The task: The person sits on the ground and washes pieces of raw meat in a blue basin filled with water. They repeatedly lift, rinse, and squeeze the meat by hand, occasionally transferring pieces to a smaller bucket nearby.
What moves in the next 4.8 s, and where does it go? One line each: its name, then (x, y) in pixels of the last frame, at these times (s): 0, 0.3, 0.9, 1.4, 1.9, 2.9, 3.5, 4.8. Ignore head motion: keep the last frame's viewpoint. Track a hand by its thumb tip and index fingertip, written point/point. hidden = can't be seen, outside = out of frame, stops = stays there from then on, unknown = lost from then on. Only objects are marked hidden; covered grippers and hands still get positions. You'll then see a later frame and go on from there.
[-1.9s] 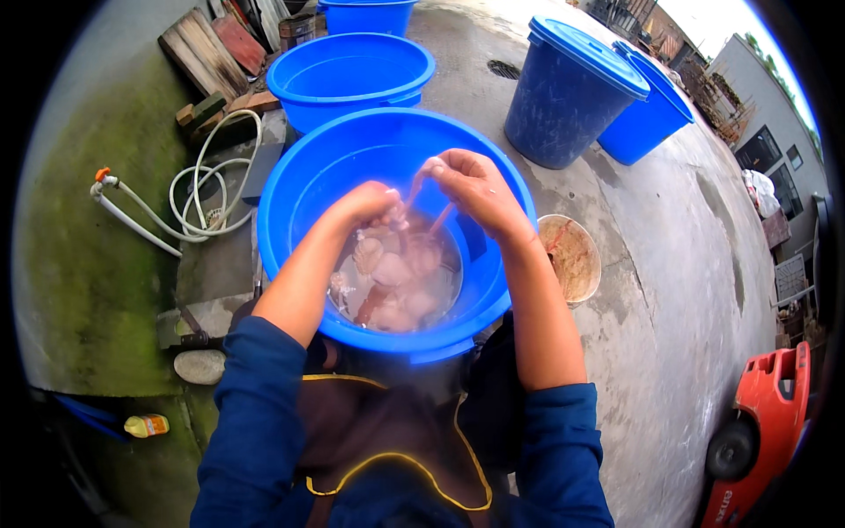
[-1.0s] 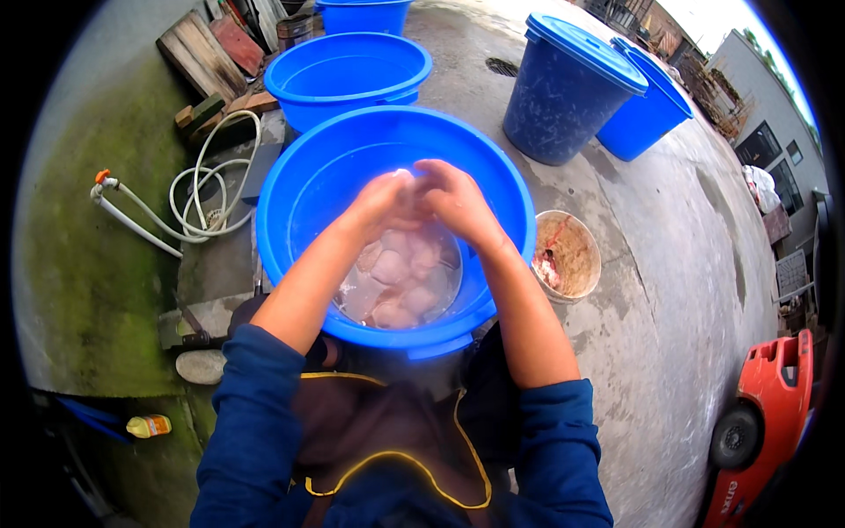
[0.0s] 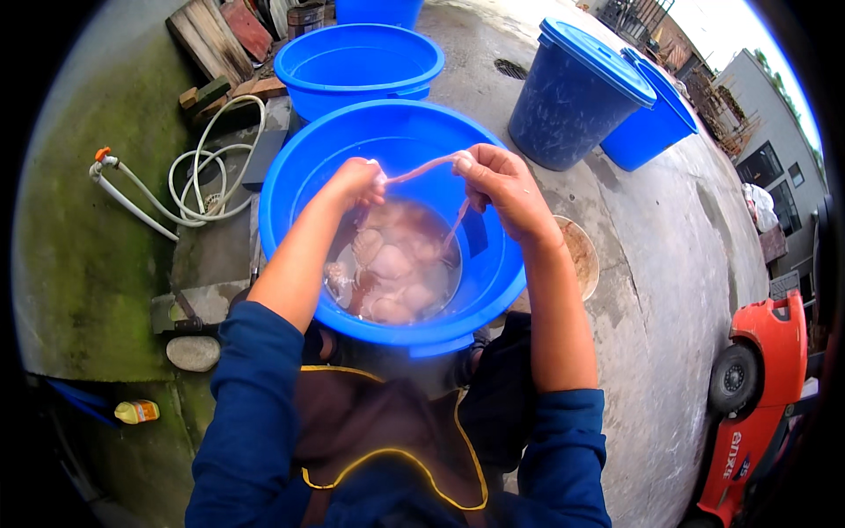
long pink strand of raw intestine: (412, 173) (427, 168) (428, 187) (399, 188) (404, 191) (411, 188) (394, 187) (402, 135)
left hand: (380, 166)/(385, 180) (413, 172)/(413, 190) (424, 160)/(435, 170) (390, 136)/(401, 145) (359, 150)/(367, 160) (411, 162)/(420, 178) (381, 136)/(396, 145) (410, 96)/(412, 118)
right hand: (460, 159)/(459, 173) (455, 132)/(447, 143) (442, 179)/(429, 171) (406, 215)/(394, 211) (457, 195)/(458, 205) (417, 172)/(419, 181) (399, 221)/(383, 205) (456, 41)/(462, 44)

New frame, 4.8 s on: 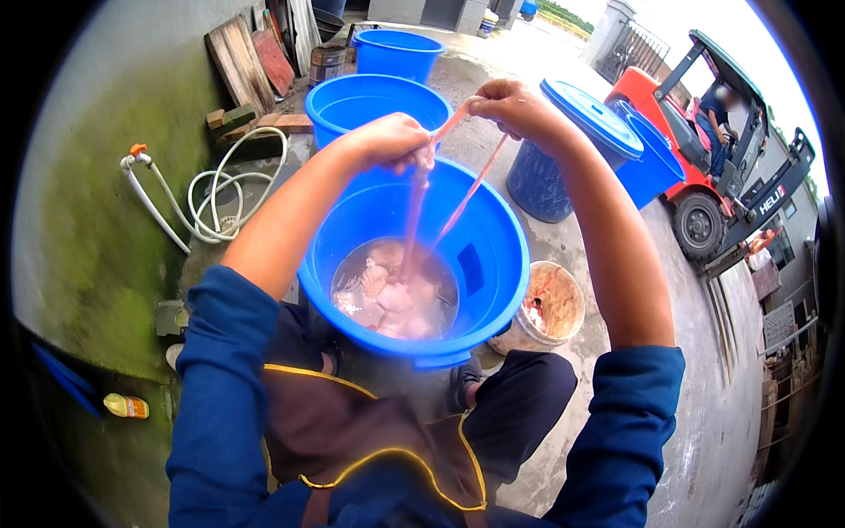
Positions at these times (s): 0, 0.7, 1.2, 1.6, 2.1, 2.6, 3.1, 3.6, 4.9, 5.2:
long pink strand of raw intestine: (422, 172) (459, 165) (417, 181) (370, 198) (378, 167) (399, 106) (403, 106) (386, 131) (371, 127) (384, 86)
left hand: (430, 142)/(431, 159) (463, 90)/(481, 112) (412, 117)/(424, 128) (353, 155)/(362, 164) (366, 162)/(371, 178) (403, 73)/(405, 88) (401, 66)/(409, 77) (385, 95)/(394, 98) (362, 126)/(367, 136) (385, 67)/(388, 78)
right hand: (468, 101)/(471, 103) (472, 109)/(475, 76) (416, 226)/(407, 214) (442, 247)/(443, 251) (431, 108)/(431, 114) (418, 51)/(419, 52) (409, 77)/(407, 68) (388, 134)/(381, 124) (404, 61)/(406, 63) (411, 26)/(415, 26)

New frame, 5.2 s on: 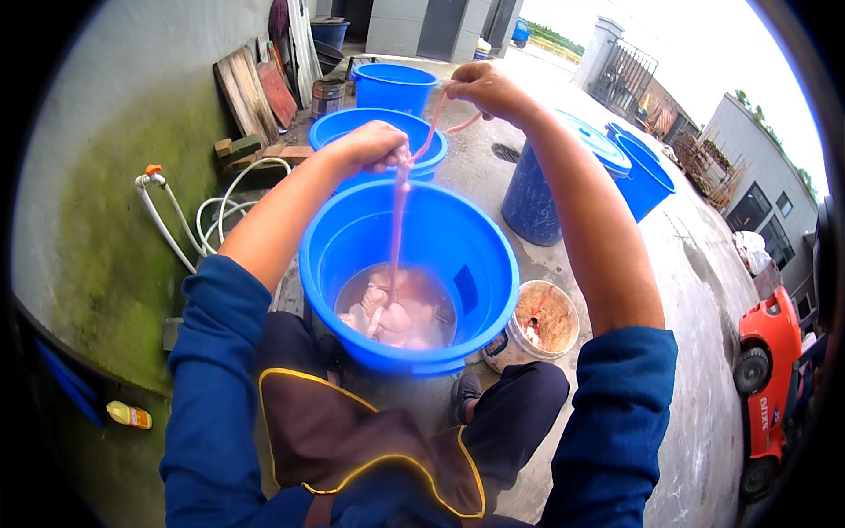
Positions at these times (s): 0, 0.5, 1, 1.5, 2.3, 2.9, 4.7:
long pink strand of raw intestine: (404, 169) (432, 138) (409, 183) (395, 219) (441, 137) (444, 179) (510, 213)
left hand: (407, 140)/(411, 156) (438, 76)/(448, 99) (403, 147)/(414, 154) (407, 191)/(408, 206) (468, 87)/(460, 104) (466, 121)/(461, 140) (364, 235)/(362, 248)
right hand: (443, 88)/(449, 84) (458, 86)/(449, 77) (420, 193)/(435, 160) (434, 225)/(437, 231) (467, 119)/(464, 110) (449, 149)/(446, 160) unknown

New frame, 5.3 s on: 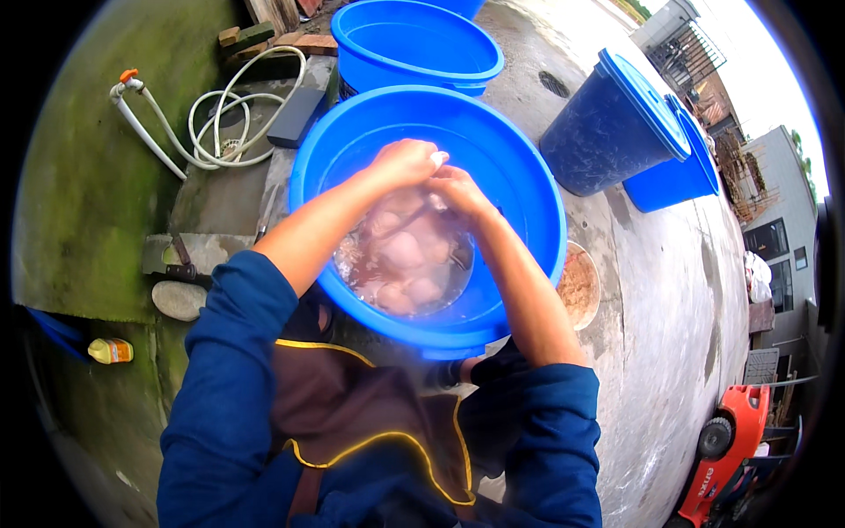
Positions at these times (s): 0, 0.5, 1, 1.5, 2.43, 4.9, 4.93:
long pink strand of raw intestine: (434, 195) (446, 184) (504, 114) (660, 60) (441, 199) (458, 195) (455, 197)
left hand: (445, 155)/(430, 164) (442, 161)/(428, 172) (439, 162)/(425, 175) (428, 164)/(415, 178) (448, 161)/(441, 161) (455, 164)/(439, 175) (455, 164)/(440, 175)
right hand: (424, 180)/(420, 179) (460, 140)/(452, 156) (588, 33)/(582, 61) unknown

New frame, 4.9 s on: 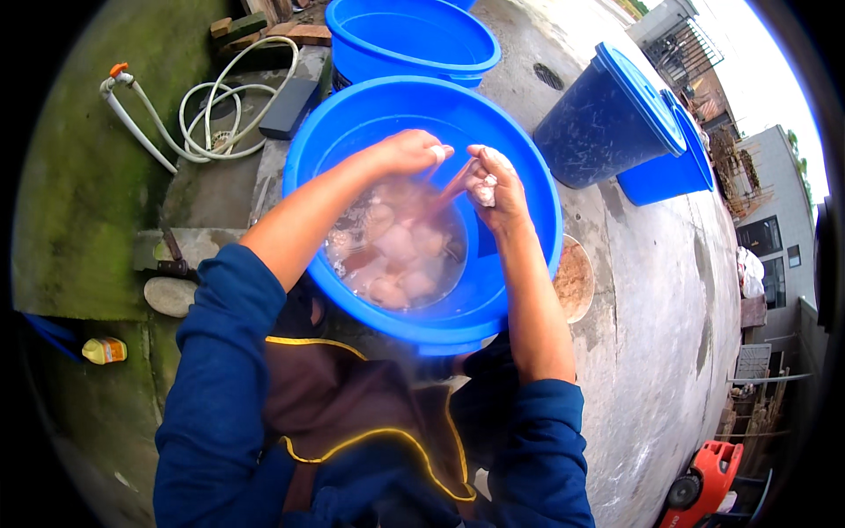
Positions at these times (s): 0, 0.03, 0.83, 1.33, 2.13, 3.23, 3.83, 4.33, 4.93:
long pink strand of raw intestine: (456, 185) (452, 187) (433, 200) (476, 147) (436, 231) (431, 176) (503, 131) (498, 77) hidden
left hand: (452, 153)/(436, 165) (452, 154)/(437, 164) (439, 160)/(419, 167) (406, 180)/(393, 178) (395, 205)/(393, 193) (383, 189)/(379, 179) (402, 204)/(395, 191) (410, 233)/(405, 219) (399, 204)/(395, 194)
right hand: (485, 149)/(473, 148) (477, 153)/(465, 152) (451, 153)/(448, 175) (497, 90)/(497, 113) (422, 212)/(425, 210) (448, 169)/(451, 169) (530, 97)/(532, 96) (521, 22)/(518, 19) (451, 92)/(448, 86)

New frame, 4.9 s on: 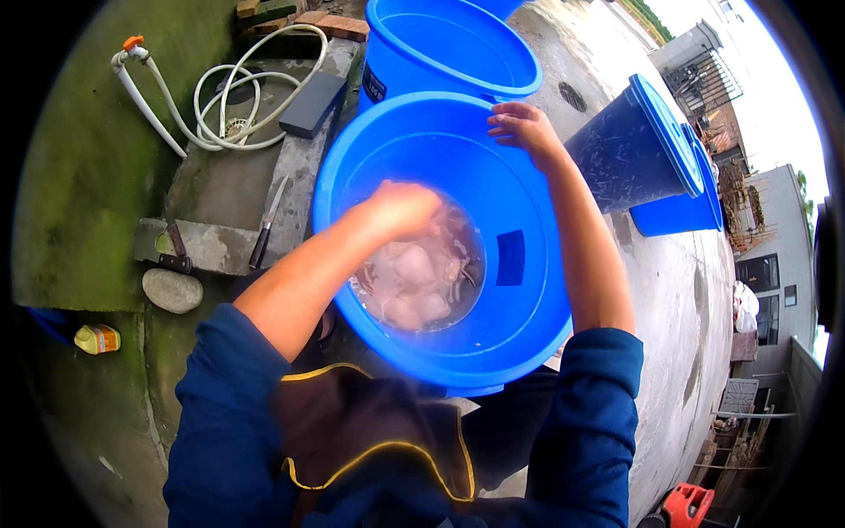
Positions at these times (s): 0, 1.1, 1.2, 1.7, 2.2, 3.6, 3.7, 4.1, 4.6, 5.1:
long pink strand of raw intestine: hidden (450, 238) (455, 231) (449, 254) (445, 248) (468, 233) (470, 233) (475, 215) (478, 231) (486, 216)
left hand: (433, 234)/(428, 221) (414, 214)/(411, 197) (415, 213)/(411, 197) (402, 220)/(399, 203) (408, 224)/(406, 207) (427, 217)/(419, 207) (427, 215)/(419, 205) (431, 215)/(426, 202) (473, 222)/(485, 192) (461, 243)/(461, 236)
right hand: (496, 118)/(491, 110) (448, 232)/(447, 234) (454, 218)/(451, 222) (446, 265)/(445, 263) (441, 254)/(441, 251) (492, 219)/(482, 216) (495, 218)/(483, 217) (503, 190)/(493, 190) (490, 186)/(480, 188) (524, 193)/(513, 179)

